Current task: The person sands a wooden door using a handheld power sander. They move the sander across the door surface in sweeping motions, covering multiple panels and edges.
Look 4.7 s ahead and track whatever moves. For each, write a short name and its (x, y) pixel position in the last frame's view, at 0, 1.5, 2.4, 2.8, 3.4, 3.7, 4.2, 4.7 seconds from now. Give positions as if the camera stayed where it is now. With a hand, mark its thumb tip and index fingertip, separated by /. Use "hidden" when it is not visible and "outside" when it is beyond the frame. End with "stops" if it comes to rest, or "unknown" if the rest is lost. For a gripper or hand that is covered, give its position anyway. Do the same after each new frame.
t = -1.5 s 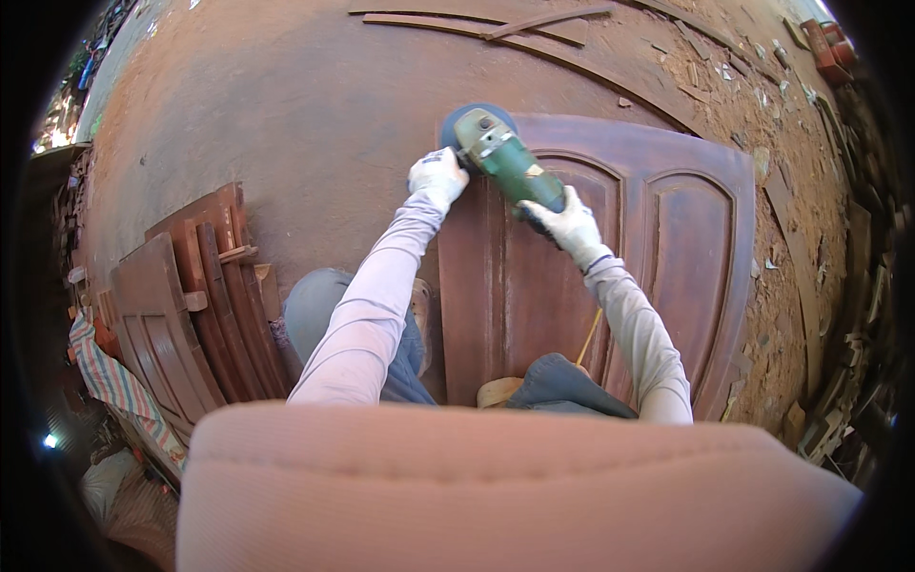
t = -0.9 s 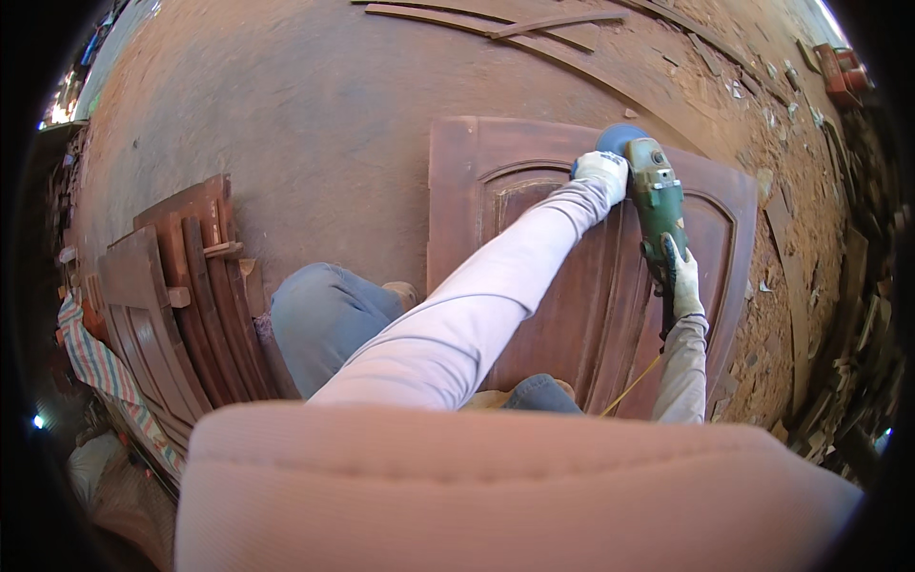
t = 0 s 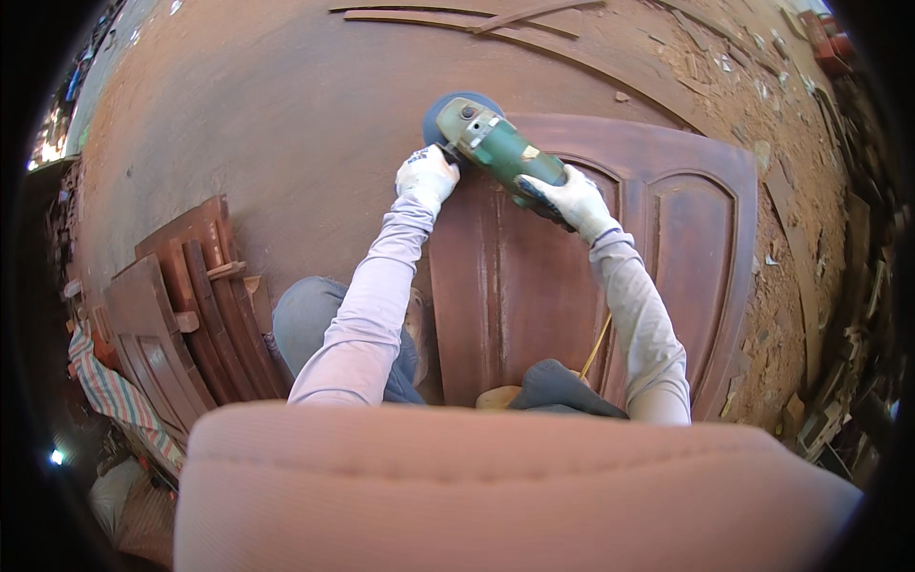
green corded power sander: (499, 149) (551, 153) (699, 187) (754, 216) (714, 180) (672, 172) (745, 216) (722, 340)
left hand: (453, 164)/(439, 159) (500, 163)/(492, 158) (660, 169)/(654, 164) (733, 184)/(728, 176) (682, 150)/(672, 140) (628, 152)/(615, 148) (726, 182)/(719, 172) (716, 305)/(713, 298)
right hand: (521, 180)/(542, 171) (574, 192)/(582, 192) (707, 221)/(699, 231) (756, 239)/(739, 252) (723, 208)/(709, 222) (692, 204)/(684, 214) (748, 239)/(730, 252) (717, 364)/(699, 365)

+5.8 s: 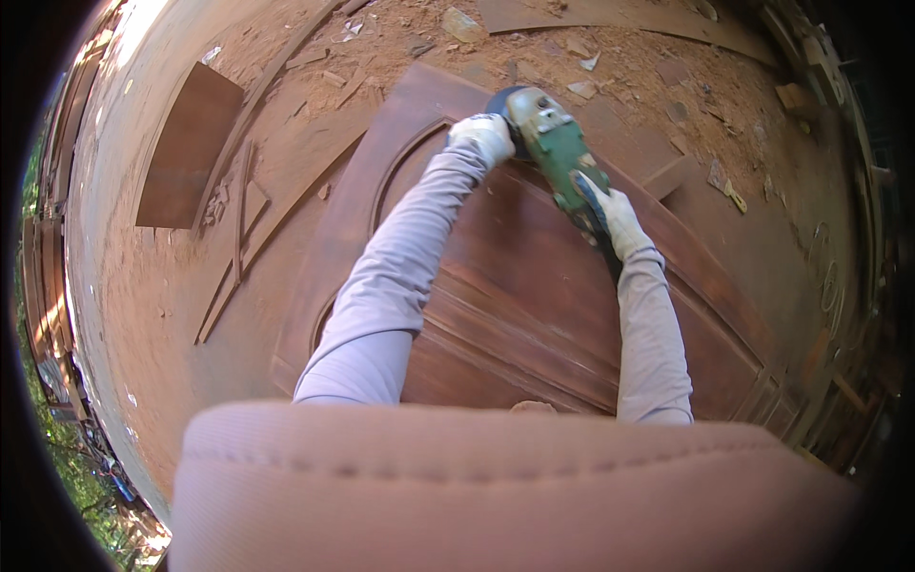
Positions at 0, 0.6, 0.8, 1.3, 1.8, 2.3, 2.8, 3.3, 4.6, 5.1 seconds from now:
green corded power sander: (560, 152) (482, 91) (526, 127) (686, 275) (738, 344) (714, 292) (689, 268) (750, 355) (713, 277) (598, 144)
left hand: (503, 142)/(499, 138) (431, 94)/(422, 93) (480, 125)/(469, 121) (653, 251)/(641, 240) (722, 316)/(718, 307) (685, 259)/(675, 250) (658, 246)/(647, 237) (738, 323)/(738, 311) (672, 251)/(672, 236) (544, 157)/(537, 137)
right hand: (578, 176)/(576, 197) (492, 107)/(509, 133) (546, 155)/(552, 177) (696, 307)/(679, 316) (739, 369)/(720, 374) (724, 327)/(703, 332) (690, 319)/(700, 316) (744, 378)/(735, 379) (713, 321)/(707, 323) (622, 199)/(619, 202)

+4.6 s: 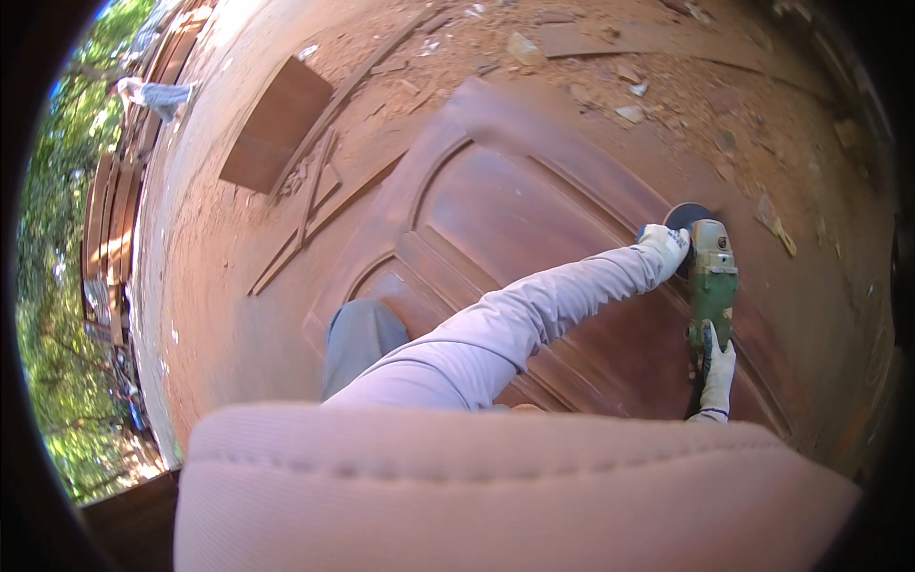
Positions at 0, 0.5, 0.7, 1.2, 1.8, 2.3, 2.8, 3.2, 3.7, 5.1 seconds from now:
green corded power sander: (712, 282) (605, 150) (571, 124) (489, 121) (406, 219) (442, 179) (581, 297) (542, 260) (534, 268) (514, 215)
left hand: (673, 253)/(675, 240) (563, 161)/(560, 145) (526, 141)/(525, 125) (452, 143)/(444, 132) (388, 250)/(376, 241) (416, 204)/(405, 194) (537, 288)/(534, 273) (499, 263)/(491, 250) (490, 272)/(483, 261) (473, 222)/(468, 213)
right hand: (706, 323)/(704, 329) (618, 194)/(621, 201) (586, 155)/(593, 160) (492, 144)/(517, 152) (418, 248)/(466, 220) (451, 209)/(497, 190) (578, 346)/(597, 345) (544, 306)/(574, 299) (540, 309)/(569, 299) (520, 251)/(551, 250)

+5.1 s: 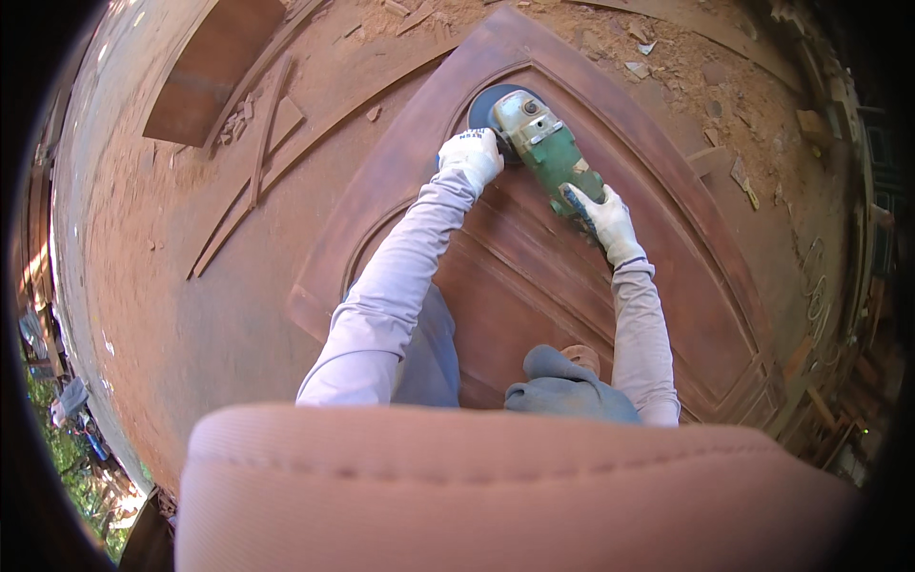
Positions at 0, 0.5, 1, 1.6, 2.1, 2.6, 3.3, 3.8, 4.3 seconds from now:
green corded power sander: (549, 152) (568, 155) (584, 192) (588, 212) (525, 175) (626, 275) (608, 247) (473, 152) (577, 230)
left hand: (500, 157)/(488, 147) (518, 152)/(509, 143) (546, 176)/(547, 176) (556, 186)/(554, 186) (486, 169)/(480, 166) (598, 256)/(597, 254) (574, 229)/(574, 226) (435, 154)/(430, 153) (537, 219)/(537, 217)
right hand: (566, 190)/(582, 190) (577, 189)/(591, 197) (586, 223)/(592, 227) (585, 239)/(583, 244) (534, 204)/(556, 206) (623, 305)/(627, 305) (605, 276)/(607, 278) (487, 178)/(517, 178) (581, 263)/(592, 257)

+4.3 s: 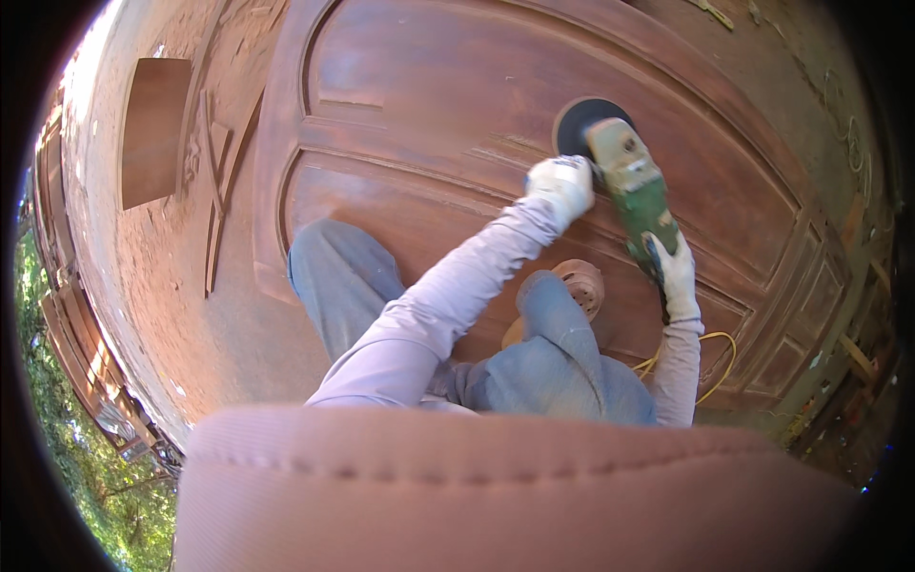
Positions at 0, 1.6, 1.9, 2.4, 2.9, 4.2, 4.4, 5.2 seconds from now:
green corded power sander: (638, 192) (742, 228) (762, 265) (683, 175) (697, 210) (767, 277) (764, 279) (702, 234)
left hand: (583, 185)/(581, 179) (713, 206)/(707, 198) (742, 238)/(740, 233) (639, 154)/(630, 144) (661, 192)/(651, 182) (749, 249)/(748, 245) (748, 254)/(745, 249) (674, 214)/(668, 204)
right hand: (647, 236)/(658, 221) (738, 262)/(737, 255) (750, 294)/(743, 293) (697, 220)/(699, 215) (704, 255)/(713, 250) (761, 301)/(751, 300) (756, 305)/(746, 305) (704, 276)/(710, 273)

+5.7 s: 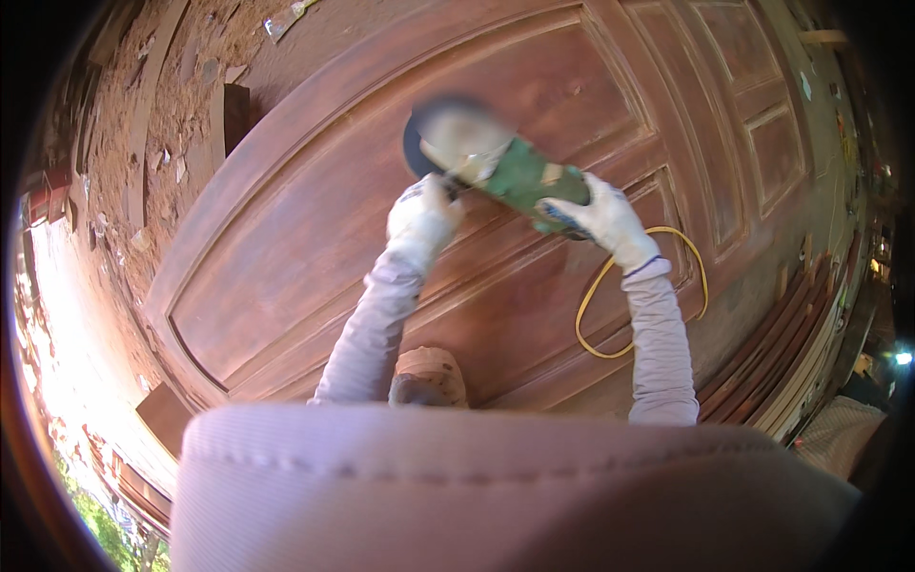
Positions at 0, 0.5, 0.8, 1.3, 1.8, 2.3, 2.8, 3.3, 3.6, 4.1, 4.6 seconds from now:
green corded power sander: (506, 169) (648, 134) (594, 150) (390, 236) (557, 170) (652, 148) (558, 164) (455, 214) (558, 176) (649, 148) (604, 138)
left hand: (452, 196)/(444, 190) (595, 141)/(592, 136) (536, 167)/(531, 162) (365, 268)/(358, 264) (501, 203)/(490, 200) (599, 163)/(599, 158) (495, 194)/(495, 187) (417, 252)/(408, 254) (501, 207)/(492, 206) (594, 163)/(594, 156) (544, 165)/(545, 158)
right hand: (547, 206)/(566, 177) (667, 166)/(662, 174) (625, 184)/(623, 181) (433, 264)/(468, 218) (594, 201)/(599, 181) (680, 182)/(671, 183) (591, 194)/(592, 181) (493, 242)/(517, 206) (596, 201)/(597, 182) (677, 177)/(667, 178) (641, 166)/(631, 165)

